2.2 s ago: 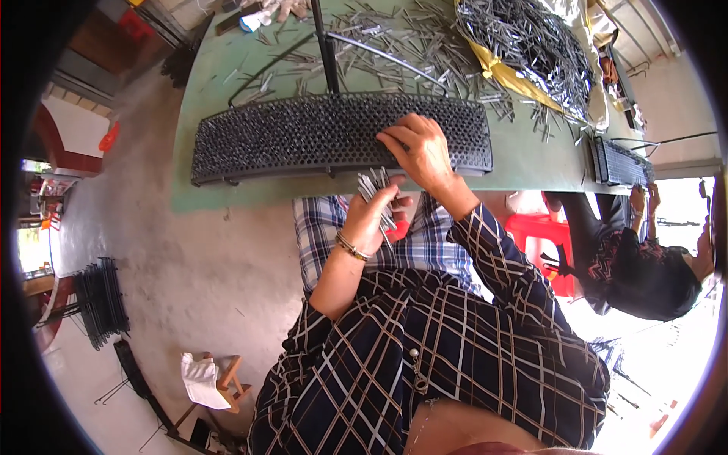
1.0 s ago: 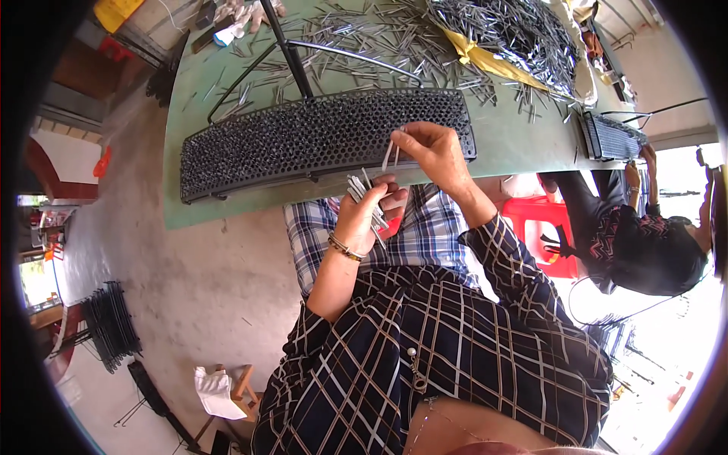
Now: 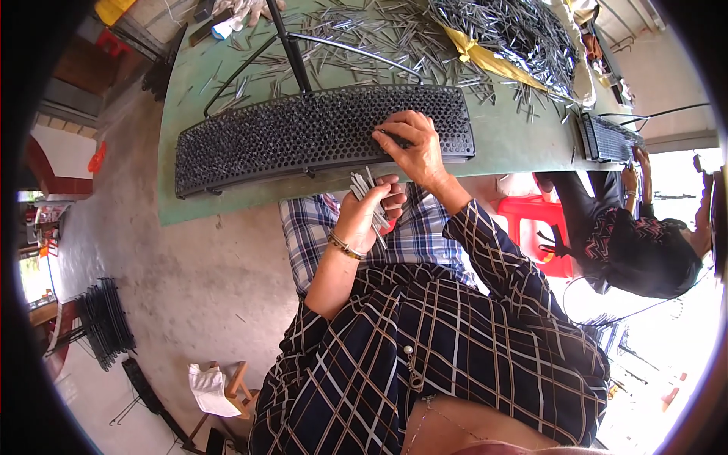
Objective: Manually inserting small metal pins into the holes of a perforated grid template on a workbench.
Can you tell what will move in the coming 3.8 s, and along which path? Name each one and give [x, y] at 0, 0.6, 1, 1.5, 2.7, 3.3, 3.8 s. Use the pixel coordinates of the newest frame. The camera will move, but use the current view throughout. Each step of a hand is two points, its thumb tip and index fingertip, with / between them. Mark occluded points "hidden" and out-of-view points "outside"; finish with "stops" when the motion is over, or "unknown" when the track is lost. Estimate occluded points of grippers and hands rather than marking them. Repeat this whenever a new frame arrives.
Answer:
bundle of metal pins: [369, 198] [368, 197] [370, 198] [368, 197] [399, 202] [386, 197] [380, 200]
left hand: [384, 186]/[393, 180] [384, 186]/[393, 182] [387, 187]/[396, 182] [383, 179]/[394, 177] [415, 191]/[422, 188] [402, 184]/[412, 181] [398, 183]/[408, 180]
right hand: [381, 139]/[382, 128] [380, 141]/[381, 131] [380, 141]/[382, 133] [382, 138]/[385, 129] [411, 173]/[404, 177] [407, 166]/[402, 169] [412, 143]/[407, 138]

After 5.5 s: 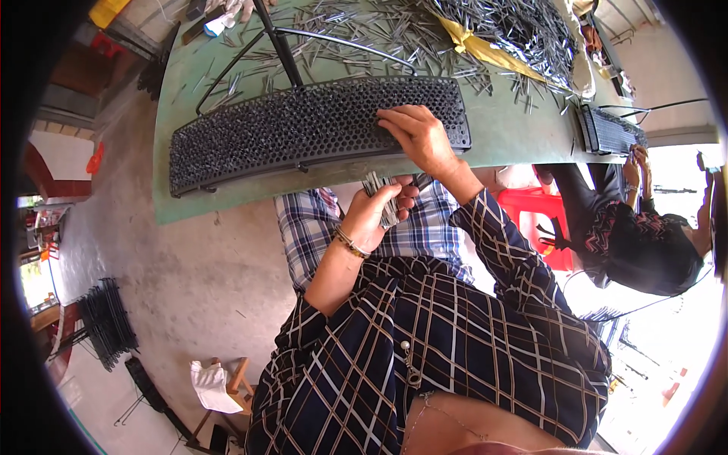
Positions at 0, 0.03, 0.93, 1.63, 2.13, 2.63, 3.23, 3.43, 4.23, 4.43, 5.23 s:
bundle of metal pins: [380, 197] [380, 197] [382, 197] [381, 196] [384, 194] [393, 188] [382, 190] [381, 190] [387, 187] [385, 188] [391, 188]
right hand: [387, 128]/[383, 115] [387, 128]/[384, 115] [386, 130]/[378, 118] [389, 129]/[386, 116] [393, 166]/[394, 160] [407, 115]/[407, 103] [396, 130]/[394, 118] [399, 148]/[398, 138] [406, 127]/[407, 117] [402, 129]/[404, 118] [421, 110]/[421, 104]

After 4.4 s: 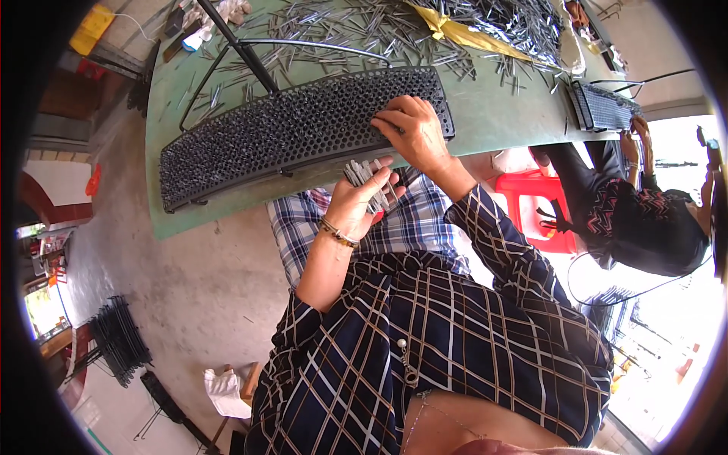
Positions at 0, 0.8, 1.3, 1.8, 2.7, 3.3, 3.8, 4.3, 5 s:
bundle of metal pins: [369, 185] [375, 185] [373, 185] [373, 186] [378, 183] [377, 186] [379, 170] [381, 166] [378, 163]
left hand: [384, 170]/[389, 164] [388, 174]/[395, 162] [386, 169]/[389, 163] [378, 168]/[388, 163] [394, 168]/[397, 163] [389, 170]/[394, 167] [395, 154]/[395, 158] [398, 154]/[397, 158] [401, 149]/[399, 154]
right hand: [381, 124]/[382, 113] [398, 103]/[399, 97] [392, 115]/[393, 107] [388, 122]/[388, 113] [398, 147]/[398, 140] [414, 106]/[415, 98] [401, 108]/[401, 98] [404, 111]/[402, 100] [398, 122]/[396, 111]

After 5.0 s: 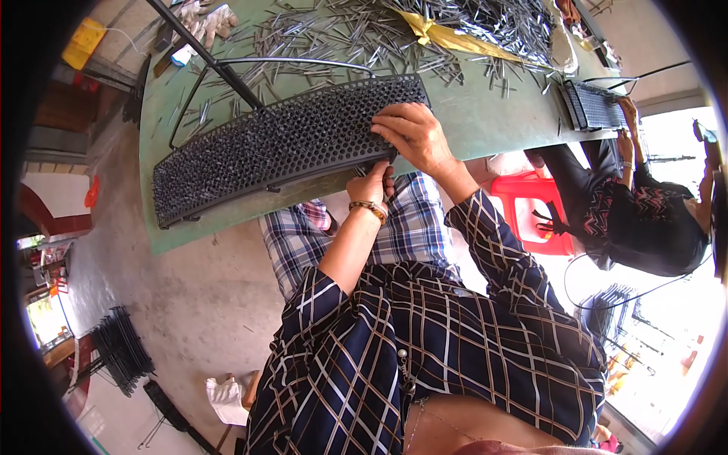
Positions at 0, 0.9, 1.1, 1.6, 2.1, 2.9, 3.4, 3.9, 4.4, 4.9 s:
bundle of metal pins: [365, 174] [362, 173] [363, 171] [353, 179] [327, 172] [345, 186] [357, 179] [362, 178] [365, 182] [361, 185]
left hand: [388, 159]/[386, 164] [382, 158]/[379, 164] [384, 156]/[381, 163] [370, 164]/[370, 173] [346, 161]/[347, 152] [358, 175]/[360, 167] [372, 168]/[376, 159] [371, 162]/[370, 173] [370, 163]/[365, 179] [365, 162]/[362, 179]
right hand: [381, 133]/[379, 123] [406, 149]/[407, 143] [405, 173]/[406, 167] [384, 179]/[380, 171] [383, 171]/[375, 161] [395, 176]/[392, 167] [388, 167]/[387, 157] [385, 166]/[383, 163] [394, 160]/[392, 152] [389, 177]/[383, 169]

